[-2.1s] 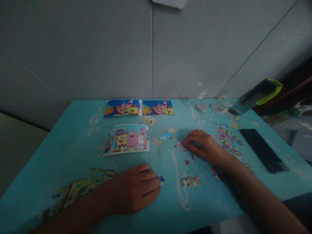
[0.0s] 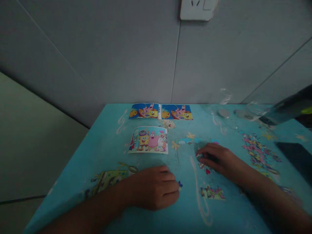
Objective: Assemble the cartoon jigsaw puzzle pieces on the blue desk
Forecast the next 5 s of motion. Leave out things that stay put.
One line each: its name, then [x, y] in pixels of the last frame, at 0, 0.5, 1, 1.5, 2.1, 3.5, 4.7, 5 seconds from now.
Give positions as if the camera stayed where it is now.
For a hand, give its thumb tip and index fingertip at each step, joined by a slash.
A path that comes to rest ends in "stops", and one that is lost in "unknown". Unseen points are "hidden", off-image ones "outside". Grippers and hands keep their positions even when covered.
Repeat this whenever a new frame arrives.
left hand: [177, 197]/[174, 196] [177, 196]/[171, 197] [176, 197]/[174, 196] [177, 195]/[175, 195] [166, 167]/[170, 161] [157, 154]/[160, 148] [162, 157]/[165, 152] [161, 157]/[162, 151]

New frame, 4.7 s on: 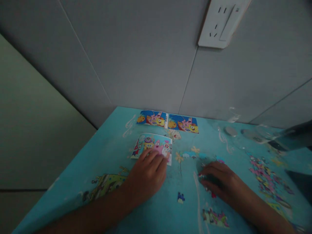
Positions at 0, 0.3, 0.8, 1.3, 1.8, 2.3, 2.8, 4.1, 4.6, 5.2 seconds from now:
small pink and blue puzzle piece: [202, 173] [203, 172] [202, 168] [204, 168] [204, 166] [205, 168] [206, 171] stops
left hand: [165, 168]/[169, 164] [164, 168]/[165, 162] stops
right hand: [205, 182]/[201, 177] [206, 182]/[202, 179] [207, 174]/[205, 173] [212, 169]/[209, 169] [211, 169]/[209, 160] [207, 181]/[202, 172] [220, 163]/[216, 160] [251, 169]/[241, 171] [252, 169]/[241, 169] [246, 168]/[235, 169]

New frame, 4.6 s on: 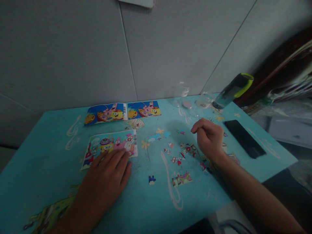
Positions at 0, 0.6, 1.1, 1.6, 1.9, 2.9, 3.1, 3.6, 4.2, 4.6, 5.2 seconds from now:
right hand: [200, 129]/[193, 133] [196, 131]/[189, 135] [195, 131]/[188, 136] [187, 136]/[180, 140] [176, 143]/[169, 142] [182, 133]/[178, 132] [182, 134]/[178, 132] [187, 127]/[184, 127] [181, 132]/[177, 130] stops

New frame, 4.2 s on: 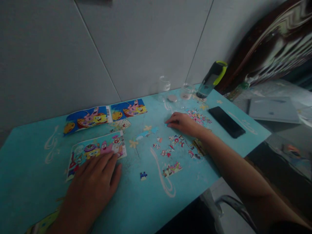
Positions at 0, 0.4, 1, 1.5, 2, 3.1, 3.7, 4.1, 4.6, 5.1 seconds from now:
light blue and white puzzle piece: [167, 123] [166, 124] [165, 123] [164, 121] [159, 132] [164, 127] hidden hidden hidden hidden
left hand: [120, 167]/[118, 155] [120, 167]/[118, 155] [120, 167]/[119, 152] [119, 163]/[120, 145] [121, 165]/[122, 152] [121, 165]/[124, 152] [120, 163]/[123, 151] stops
right hand: [169, 124]/[165, 124] [170, 125]/[165, 124] [169, 125]/[164, 123] [169, 124]/[164, 123] [164, 133]/[159, 130] [167, 126]/[166, 127] [166, 132]/[165, 132] [169, 123]/[164, 119] [167, 124]/[166, 122] [169, 125]/[168, 121]

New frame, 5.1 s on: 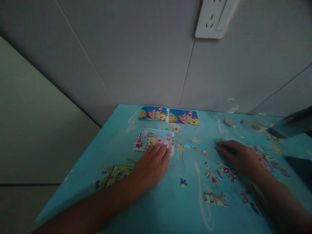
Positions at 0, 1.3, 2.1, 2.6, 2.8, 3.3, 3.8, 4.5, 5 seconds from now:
left hand: [168, 160]/[172, 150] [167, 160]/[171, 151] [166, 161]/[170, 151] [166, 163]/[169, 151] [166, 163]/[169, 150] [167, 162]/[172, 150] [185, 214]/[197, 198] [178, 212]/[181, 190] [182, 206]/[187, 186]
right hand: [219, 149]/[217, 145] [230, 143]/[226, 139] [233, 142]/[227, 138] [235, 142]/[227, 138] [234, 141]/[227, 138] [231, 142]/[224, 139] [250, 149]/[242, 145] [269, 184]/[263, 176] [275, 182]/[267, 175]

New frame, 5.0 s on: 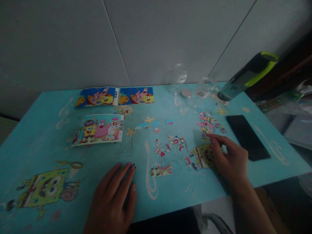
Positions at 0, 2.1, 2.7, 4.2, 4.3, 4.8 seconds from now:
left hand: [132, 187]/[135, 169] [134, 187]/[137, 175] [134, 185]/[135, 174] [130, 186]/[135, 175] [129, 189]/[135, 178] [152, 136]/[155, 133]
right hand: [212, 141]/[209, 137] [194, 163]/[187, 157] [193, 163]/[187, 157] [201, 130]/[197, 127] [187, 125]/[181, 123] [167, 117]/[163, 113]

